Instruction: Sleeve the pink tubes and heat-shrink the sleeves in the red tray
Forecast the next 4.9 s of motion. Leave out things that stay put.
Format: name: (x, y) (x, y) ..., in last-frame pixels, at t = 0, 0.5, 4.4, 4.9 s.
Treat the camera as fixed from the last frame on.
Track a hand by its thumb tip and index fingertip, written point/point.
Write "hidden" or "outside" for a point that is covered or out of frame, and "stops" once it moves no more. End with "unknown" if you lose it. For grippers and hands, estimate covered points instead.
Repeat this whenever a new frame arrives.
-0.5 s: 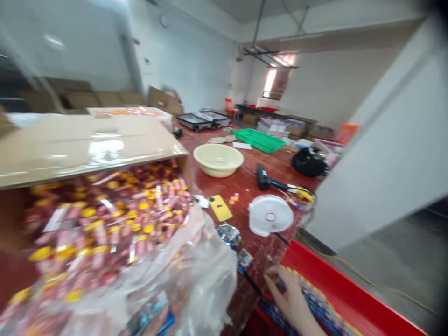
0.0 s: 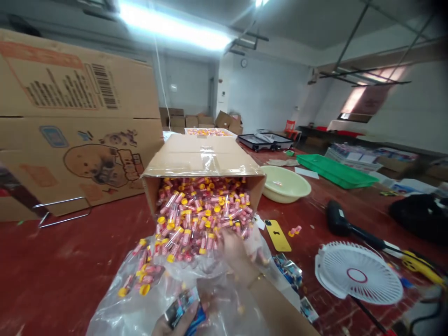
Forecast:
right hand: (222, 240)/(217, 235) (221, 240)/(224, 238) (212, 246)/(212, 236) (217, 249)/(218, 247)

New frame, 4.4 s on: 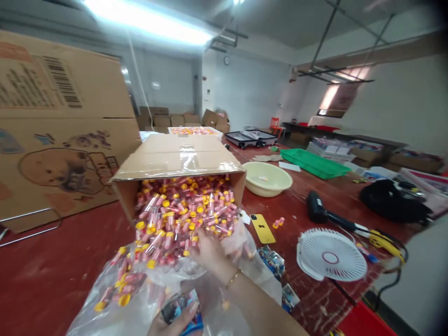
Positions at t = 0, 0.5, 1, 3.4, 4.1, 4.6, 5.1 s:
stack of blue printed sleeves: hidden (175, 307) (176, 308) hidden hidden (185, 307) (190, 307)
pink tube with yellow cap: hidden (201, 245) (187, 277) outside hidden hidden hidden
pink tube with yellow cap: hidden hidden hidden hidden hidden (230, 238) (201, 270)
right hand: (195, 248)/(194, 238) (197, 251)/(199, 249) (187, 270)/(190, 265) outside (233, 241)/(228, 236) (223, 241)/(226, 233) (200, 264)/(204, 260)

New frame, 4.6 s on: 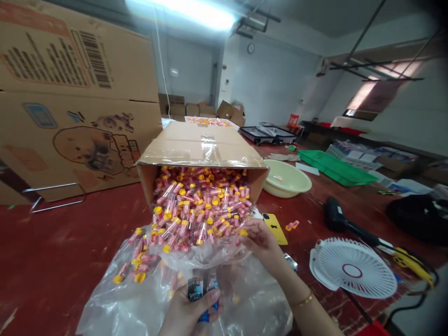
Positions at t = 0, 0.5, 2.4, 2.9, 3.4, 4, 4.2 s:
stack of blue printed sleeves: (202, 293) (207, 295) hidden hidden (192, 287) (193, 282) (199, 284)
pink tube with yellow cap: (249, 234) (222, 261) outside hidden hidden hidden hidden
pink tube with yellow cap: hidden hidden hidden hidden hidden (224, 229) (213, 262)
left hand: (219, 288)/(216, 299) (226, 295)/(215, 301) unknown
right hand: (242, 236)/(245, 228) (222, 256)/(225, 252) outside outside (217, 222)/(220, 220) (217, 231)/(220, 229) (213, 255)/(216, 249)

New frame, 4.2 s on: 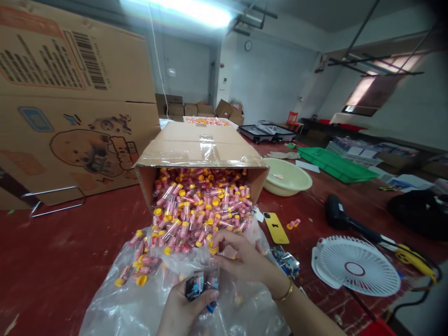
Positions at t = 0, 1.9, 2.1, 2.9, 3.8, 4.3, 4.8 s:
stack of blue printed sleeves: (201, 287) hidden hidden (203, 294) (212, 288) (211, 290) (215, 286)
pink tube with yellow cap: (214, 264) outside outside hidden hidden hidden hidden
pink tube with yellow cap: hidden hidden hidden hidden (228, 254) (221, 266) (228, 279)
right hand: (214, 258)/(216, 251) outside outside (220, 222)/(223, 221) (231, 253)/(231, 245) (224, 262)/(223, 255) (220, 317)/(224, 271)

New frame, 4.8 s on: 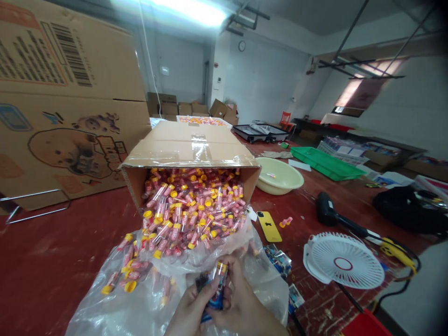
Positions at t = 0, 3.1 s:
stack of blue printed sleeves: (205, 289) (198, 299)
left hand: (221, 277)/(225, 285) (217, 295)/(209, 292)
right hand: (211, 321)/(215, 273) (219, 265)/(223, 254)

